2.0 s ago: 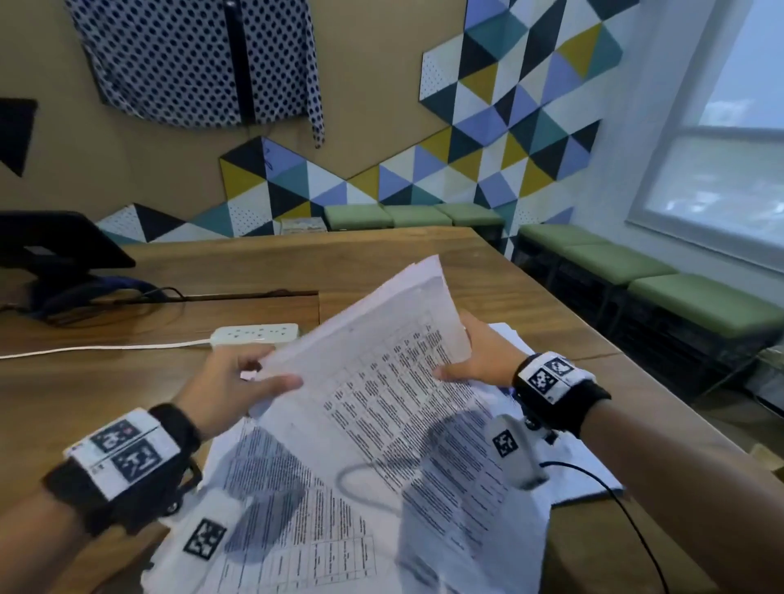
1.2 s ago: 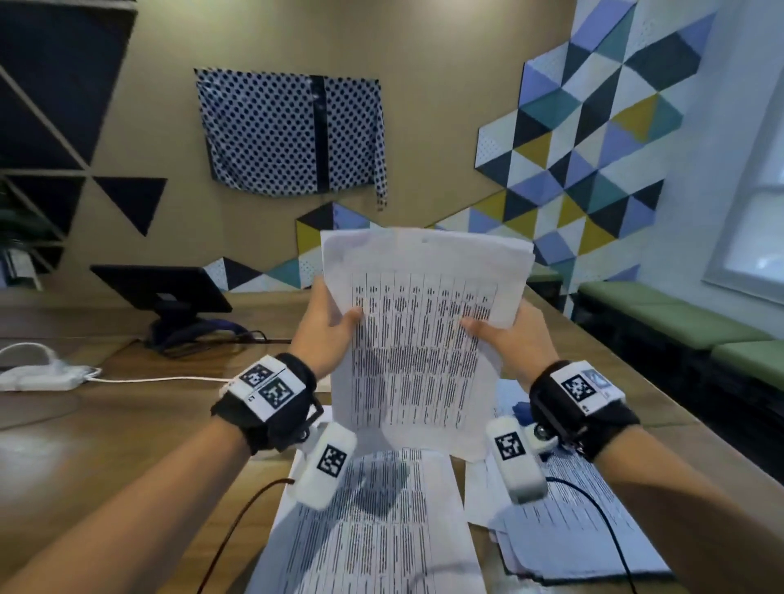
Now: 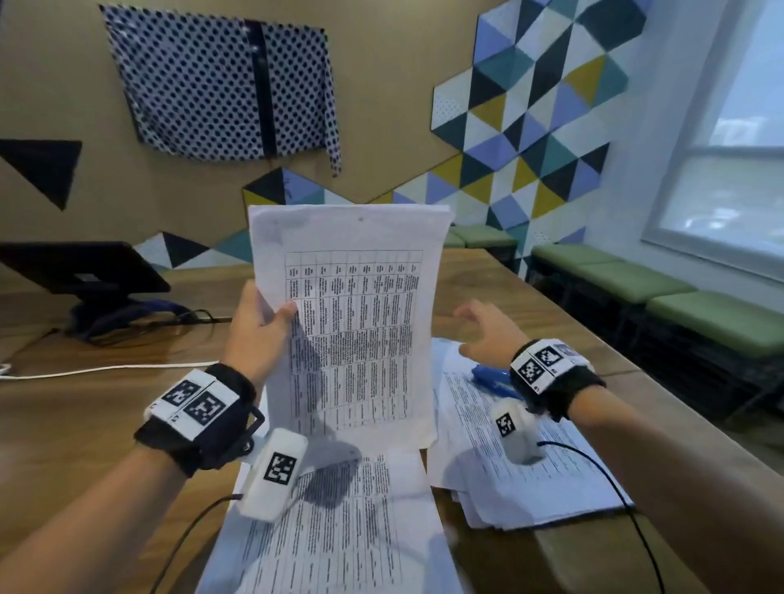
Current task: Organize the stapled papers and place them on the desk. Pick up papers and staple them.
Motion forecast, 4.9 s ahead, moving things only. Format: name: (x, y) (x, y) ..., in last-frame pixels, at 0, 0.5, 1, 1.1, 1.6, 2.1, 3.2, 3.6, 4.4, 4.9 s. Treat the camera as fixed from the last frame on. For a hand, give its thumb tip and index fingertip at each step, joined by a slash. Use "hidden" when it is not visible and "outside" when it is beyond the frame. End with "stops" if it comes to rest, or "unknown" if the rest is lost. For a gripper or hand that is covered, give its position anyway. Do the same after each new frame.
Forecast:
blue stapler: (495, 380) (489, 375) (514, 190) (506, 128) (276, 125) (269, 103) (499, 346) (513, 416) stops
set of printed sheets: (350, 333) (350, 332) (360, 340) (357, 340) (349, 343) (374, 341) (361, 350) (357, 357) (334, 465) (336, 505)
left hand: (291, 295)/(285, 273) (289, 298)/(289, 272) (284, 295)/(289, 276) (284, 297)/(289, 275) (293, 306)/(306, 274) (309, 304)/(327, 272) (291, 303)/(307, 286) (295, 305)/(314, 296) (272, 378)/(256, 393) (295, 415)/(282, 381)
right hand: (459, 348)/(457, 316) (492, 379)/(505, 374) (496, 178)/(507, 185) (495, 126)/(499, 125) (295, 162)/(321, 142) (296, 91)/(301, 127) (482, 363)/(496, 341) (482, 419)/(498, 385) (401, 454)/(418, 423) (415, 461)/(427, 450)

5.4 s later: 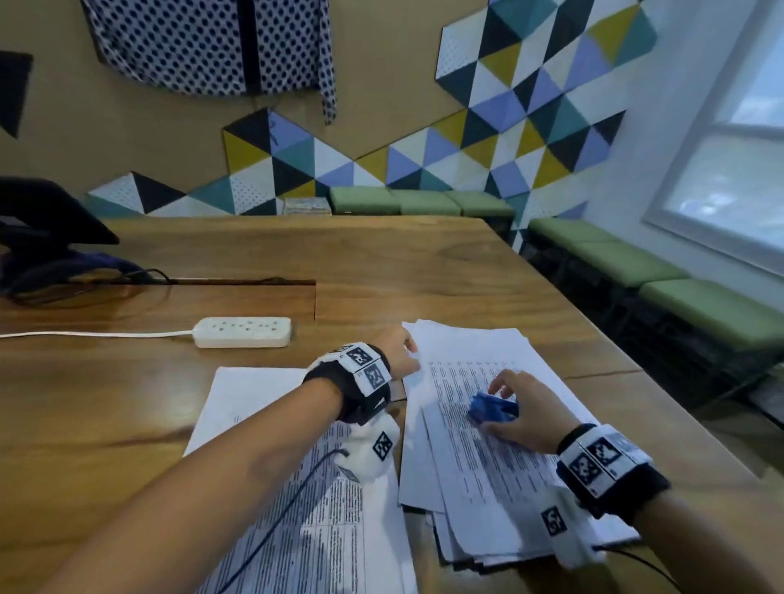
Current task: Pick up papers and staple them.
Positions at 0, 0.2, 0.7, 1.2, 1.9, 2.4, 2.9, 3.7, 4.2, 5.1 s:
blue stapler: (494, 409) (495, 410) (501, 408) (520, 399) (523, 403) (527, 399) (503, 414) (377, 485) (360, 468) (359, 470)
set of printed sheets: (502, 435) (503, 431) (504, 428) (514, 432) (511, 446) (514, 435) (492, 499) (480, 527) stops
left hand: (417, 362)/(413, 355) (434, 367)/(419, 356) (432, 342)/(426, 333) (430, 332)/(438, 300) (421, 333)/(436, 329) (468, 312)/(468, 316) (360, 429)/(374, 415) (318, 549)/(338, 455) (320, 534)/(340, 432) (325, 533)/(344, 423)
right hand: (478, 428)/(489, 396) (490, 428)/(489, 393) (494, 432)/(491, 396) (510, 410)/(509, 385) (513, 412)/(510, 385) (517, 407)/(514, 384) (477, 425)/(479, 401) (379, 499)/(371, 476) (367, 486)/(353, 471) (369, 485)/(358, 471)

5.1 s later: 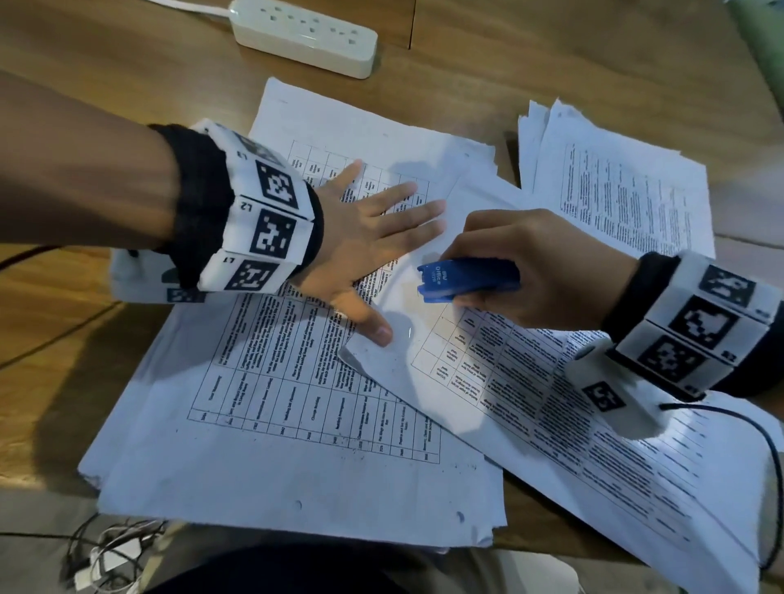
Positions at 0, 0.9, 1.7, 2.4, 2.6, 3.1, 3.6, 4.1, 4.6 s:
blue stapler: (468, 278) (455, 286) (482, 288) (462, 292) (464, 294) (463, 289) (463, 293) (444, 299) (439, 299)
set of printed sheets: (551, 367) (551, 367) (552, 364) (535, 359) (533, 361) (540, 354) (544, 358) (551, 371) (551, 371)
left hand: (401, 336)/(438, 210) (408, 332)/(443, 206) (423, 311)/(415, 259) (405, 303)/(415, 277) (402, 302)/(410, 272) (399, 305)/(404, 278) (413, 311)/(428, 211) (407, 346)/(444, 220) (414, 345)/(442, 218)
right hand: (461, 297)/(448, 276) (436, 304)/(424, 279) (466, 308)/(472, 275) (470, 298)/(454, 281) (467, 307)/(459, 289) (457, 305)/(447, 284) (448, 317)/(448, 283) (430, 316)/(443, 280) (432, 321)/(440, 280)

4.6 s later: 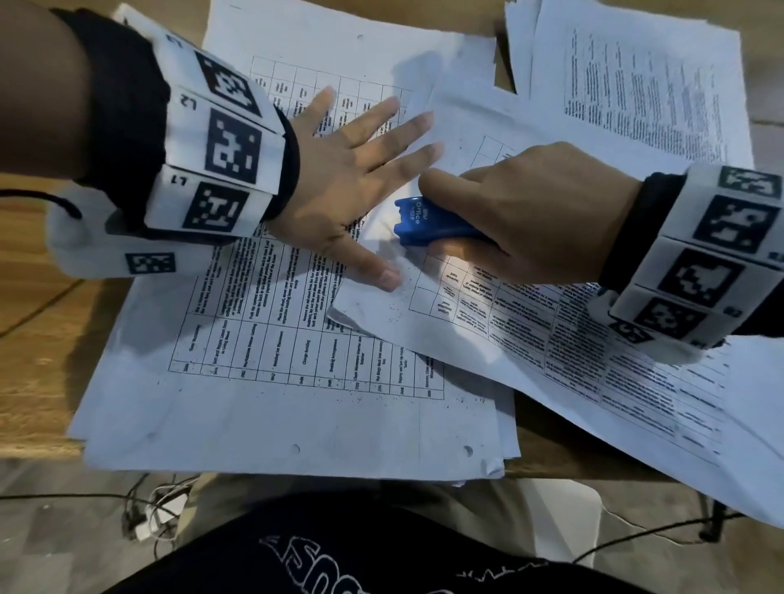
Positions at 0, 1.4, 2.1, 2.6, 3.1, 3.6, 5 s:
blue stapler: (436, 222) (436, 233) (478, 210) (492, 211) (459, 293) (447, 279) (426, 290)
left hand: (411, 274)/(434, 130) (413, 275)/(435, 129) (417, 289)/(436, 133) (408, 332)/(406, 163) (405, 306)/(413, 167) (411, 325)/(412, 172) (405, 311)/(413, 164)
right hand: (429, 246)/(436, 201) (415, 244)/(429, 201) (452, 222)/(461, 187) (471, 217)/(475, 192) (438, 297)/(448, 269) (430, 286)/(437, 249) (407, 296)/(444, 272)

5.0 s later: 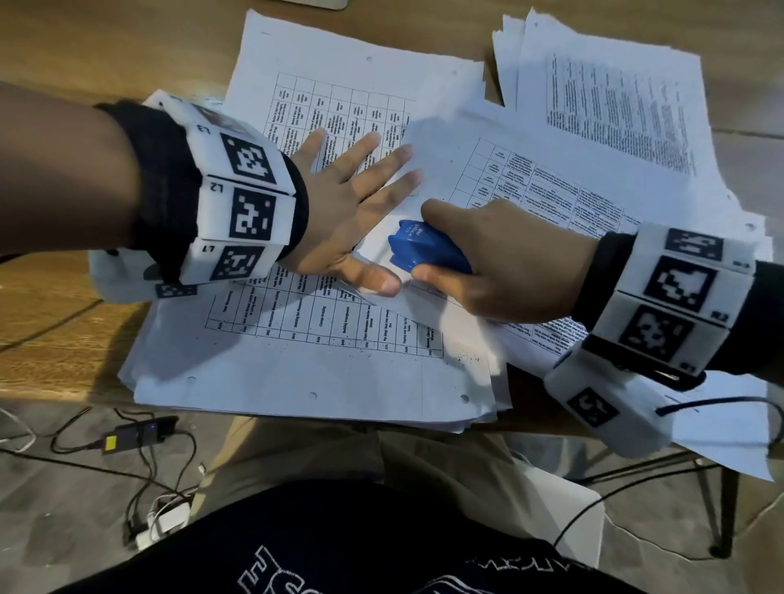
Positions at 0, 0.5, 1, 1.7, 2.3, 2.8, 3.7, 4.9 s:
blue stapler: (428, 249) (415, 252) (411, 258) (548, 137) (605, 142) stops
set of printed sheets: (564, 276) (564, 276) (564, 276) (575, 285) (592, 301) (597, 298) (588, 300) (584, 303)
left hand: (410, 276)/(416, 161) (412, 279)/(413, 161) (414, 279)/(415, 161) (407, 287)/(373, 187) (404, 290)/(374, 226) (386, 303)/(359, 269) (389, 305)/(358, 262) (393, 304)/(360, 263)
right hand: (411, 269)/(443, 247) (421, 265)/(428, 238) (442, 274)/(436, 248) (525, 156)/(554, 132) (457, 181)/(449, 154) (418, 197)/(417, 197) (394, 253)/(395, 241) (373, 266)/(372, 250)

